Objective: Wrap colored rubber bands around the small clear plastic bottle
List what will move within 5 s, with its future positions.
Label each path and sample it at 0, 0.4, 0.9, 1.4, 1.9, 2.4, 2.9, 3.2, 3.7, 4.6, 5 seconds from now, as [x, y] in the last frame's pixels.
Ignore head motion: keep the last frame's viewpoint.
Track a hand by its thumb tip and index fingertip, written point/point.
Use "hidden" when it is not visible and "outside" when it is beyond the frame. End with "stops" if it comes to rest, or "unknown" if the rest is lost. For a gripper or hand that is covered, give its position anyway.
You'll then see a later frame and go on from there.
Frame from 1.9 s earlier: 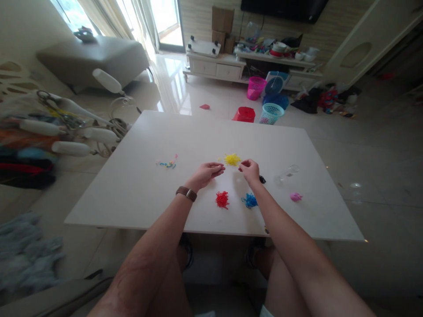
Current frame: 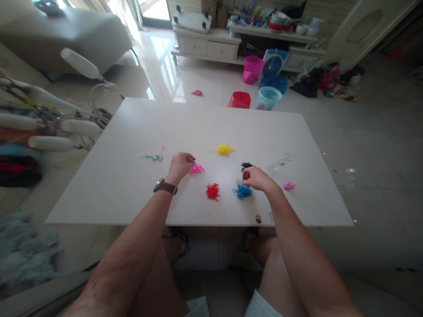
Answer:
small bunch of mixed-color rubber bands: [158, 158] [158, 158] [158, 158] [158, 158] [158, 158] [158, 158] [158, 158] [158, 158] [176, 160] [218, 163] [206, 158]
left hand: [194, 165]/[196, 162] [190, 163]/[192, 160] [160, 161]/[157, 153] [158, 161]/[160, 161] [192, 155]/[190, 151] [225, 161]/[221, 159] [217, 159]/[214, 158] [196, 163]/[198, 162] unknown
right hand: [247, 184]/[244, 182] [250, 193]/[247, 191] [246, 185]/[246, 183] [242, 184]/[241, 182] [234, 175]/[233, 175] [225, 163]/[224, 160] [236, 165]/[234, 163] [251, 187]/[247, 187] [246, 183]/[244, 179] [222, 168]/[223, 166] [220, 164]/[221, 163]

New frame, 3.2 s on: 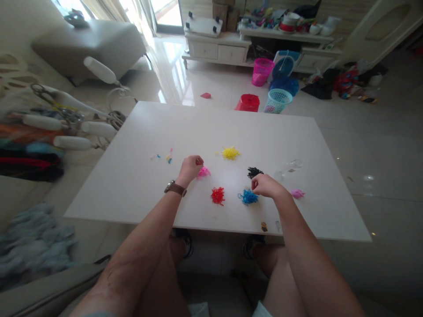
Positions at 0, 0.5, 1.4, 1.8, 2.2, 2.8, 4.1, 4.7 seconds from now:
small bunch of mixed-color rubber bands: [169, 158] [184, 161] [224, 166] [210, 161] [198, 159] [202, 162] [210, 167] [212, 167]
right hand: [257, 192]/[252, 192] [252, 188]/[250, 184] [227, 172]/[228, 170] [225, 168]/[226, 167] [205, 167]/[203, 167] [207, 161]/[210, 161] [217, 168]/[216, 170] [225, 163]/[225, 164]

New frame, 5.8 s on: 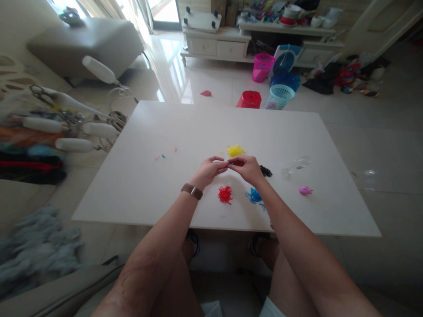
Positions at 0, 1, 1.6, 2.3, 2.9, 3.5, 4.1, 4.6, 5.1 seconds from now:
left hand: [228, 162]/[223, 161] [160, 160]/[157, 155] [166, 155]/[167, 155] [195, 153]/[194, 154] [207, 169]/[205, 168] [208, 164]/[201, 163] [203, 164]/[201, 163] [202, 160]/[200, 159] [222, 154]/[220, 153]
right hand: [226, 166]/[226, 163] [254, 184]/[256, 184] [252, 179]/[253, 178] [256, 179]/[255, 179] [257, 184]/[255, 184] [259, 184]/[257, 184] stops

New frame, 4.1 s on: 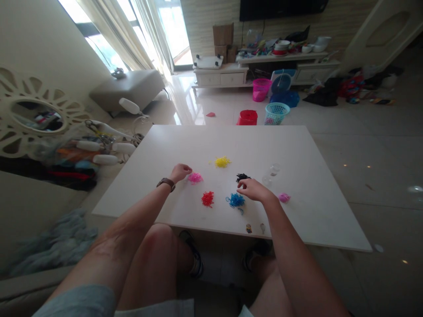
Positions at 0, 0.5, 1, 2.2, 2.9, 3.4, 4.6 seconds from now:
small clear plastic bottle: [271, 174] [271, 174] [271, 174] [267, 173] [241, 172] [202, 169] [199, 178]
left hand: [193, 173]/[192, 172] [193, 169]/[192, 169] [210, 163]/[208, 163] [184, 180]/[184, 177] [213, 180]/[213, 171] [204, 175]/[202, 168] [196, 183]/[198, 177]
right hand: [238, 190]/[238, 190] [239, 191]/[239, 190] [238, 192]/[238, 190] [268, 171]/[267, 169] [237, 173]/[242, 164] [210, 191]/[211, 177] [210, 195]/[207, 196]

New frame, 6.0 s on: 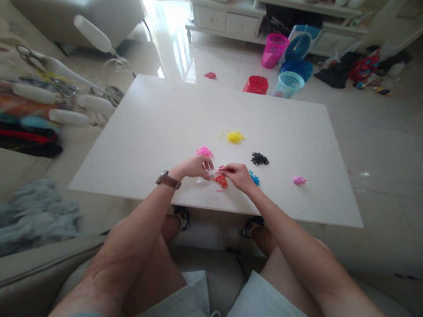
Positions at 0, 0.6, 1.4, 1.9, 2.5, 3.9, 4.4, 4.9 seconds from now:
small clear plastic bottle: [209, 173] [208, 174] [209, 174] [210, 173] [213, 171] [206, 148] [199, 153] [216, 159]
bunch of red rubber bands: [221, 175] [220, 175] [220, 173] [220, 172] [221, 169] [209, 159] [199, 153] [212, 160]
left hand: [210, 179]/[212, 172] [209, 181]/[211, 174] [211, 181]/[212, 175] [213, 180]/[213, 173] [216, 178]/[215, 170] [211, 155]/[209, 144] [204, 157]/[200, 146] [213, 163]/[220, 155]
right hand: [220, 171]/[219, 172] [220, 171]/[220, 173] [221, 170]/[224, 171] [222, 169]/[224, 167] [225, 167]/[224, 165] [190, 219]/[191, 215] unknown

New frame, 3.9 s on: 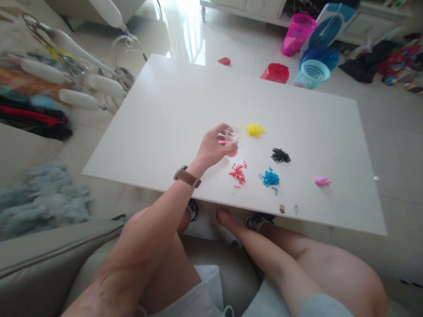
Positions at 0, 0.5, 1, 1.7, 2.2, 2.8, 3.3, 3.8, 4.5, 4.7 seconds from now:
small clear plastic bottle: [230, 140] [220, 145] [239, 153] [244, 156] [264, 154] [271, 158] [259, 161] [254, 165] stops
bunch of red rubber bands: [232, 152] [220, 145] [233, 154] [237, 157] [259, 159] [268, 165] hidden hidden hidden hidden
bunch of red rubber bands: [237, 174] [237, 174] [237, 174] [237, 174] [237, 174] [243, 173] [248, 158] stops
left hand: [235, 148]/[233, 135] [225, 150]/[222, 138] [235, 157]/[243, 149] [240, 159]/[249, 151] [245, 167]/[248, 148] [240, 171]/[243, 173] [254, 159]/[249, 157] [250, 162]/[251, 161] stops

